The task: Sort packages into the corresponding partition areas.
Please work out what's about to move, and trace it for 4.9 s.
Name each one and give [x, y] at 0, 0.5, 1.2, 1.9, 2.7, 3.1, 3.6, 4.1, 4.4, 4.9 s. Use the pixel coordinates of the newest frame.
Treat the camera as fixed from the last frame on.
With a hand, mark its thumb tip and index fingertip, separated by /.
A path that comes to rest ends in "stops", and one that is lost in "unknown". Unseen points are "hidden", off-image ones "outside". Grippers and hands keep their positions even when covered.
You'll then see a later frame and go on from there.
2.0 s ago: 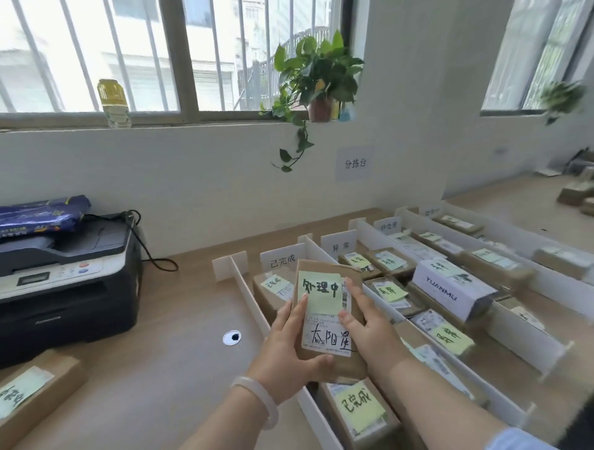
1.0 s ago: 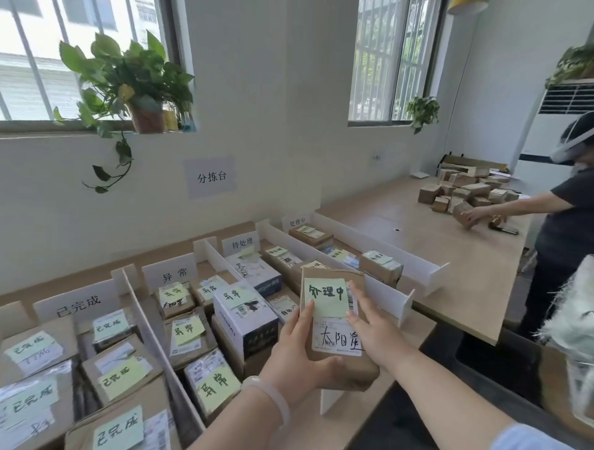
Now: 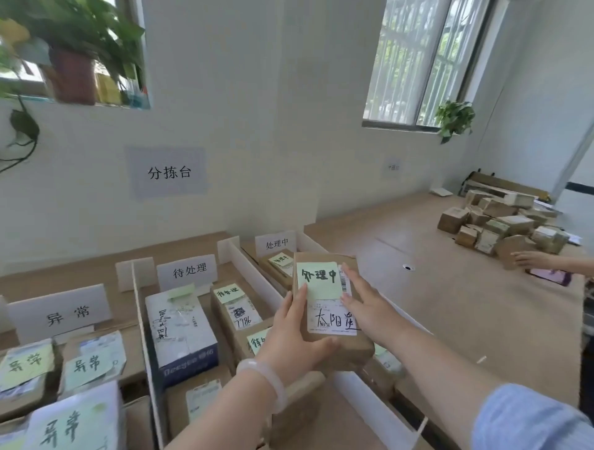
cardboard box with green note and handwritten white label: [330, 307] [344, 270] [328, 297] [327, 302] stops
left hand: [339, 329]/[303, 275] [354, 281]/[321, 256] [340, 304]/[309, 283] [313, 306]/[292, 266] unknown
right hand: [343, 289]/[342, 261] [348, 258]/[339, 243] [330, 284]/[322, 271] [326, 291]/[312, 256] unknown

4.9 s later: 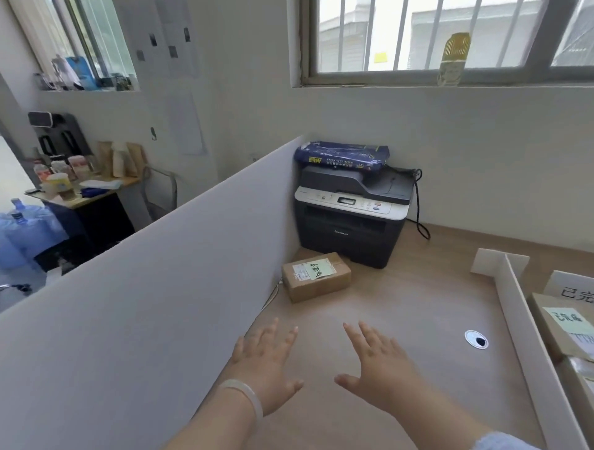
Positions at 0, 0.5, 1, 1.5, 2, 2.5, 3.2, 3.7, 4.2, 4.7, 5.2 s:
cardboard box with green note over printed label: [316, 276] [316, 276] [318, 272] [340, 301] [382, 289] [469, 297] outside hidden hidden hidden hidden
left hand: [304, 370]/[294, 318] [310, 287]/[302, 260] [317, 285]/[307, 256] [322, 310]/[335, 273] [352, 287]/[364, 241] [482, 317]/[440, 254] outside unknown
right hand: [335, 368]/[347, 315] [333, 290]/[345, 261] [326, 284]/[332, 260] [340, 280]/[348, 269] [390, 277]/[394, 283] [499, 294]/[497, 305] outside unknown

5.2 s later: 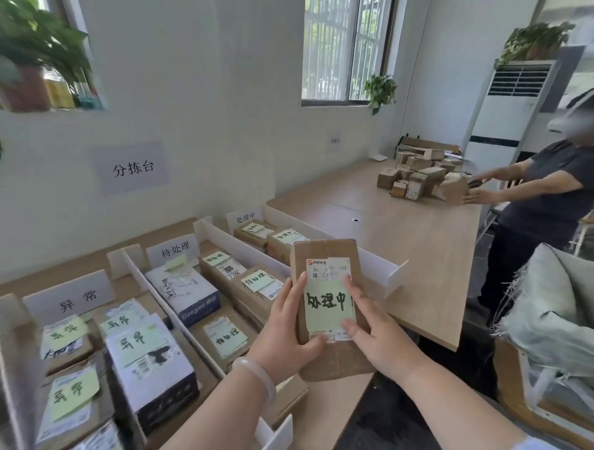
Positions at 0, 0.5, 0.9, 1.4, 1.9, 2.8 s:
cardboard box with green note over printed label: [331, 307] [339, 249] [353, 222] [344, 239] [336, 246] [334, 242]
left hand: [327, 333]/[304, 272] [341, 263]/[320, 225] [357, 234]/[336, 205] [350, 243]/[322, 226] [341, 250]/[313, 236] [340, 246]/[310, 231]
right hand: [342, 316]/[345, 275] [346, 253]/[345, 225] [359, 226]/[353, 204] [348, 238]/[337, 224] [339, 244]/[327, 231] [337, 238]/[328, 225]

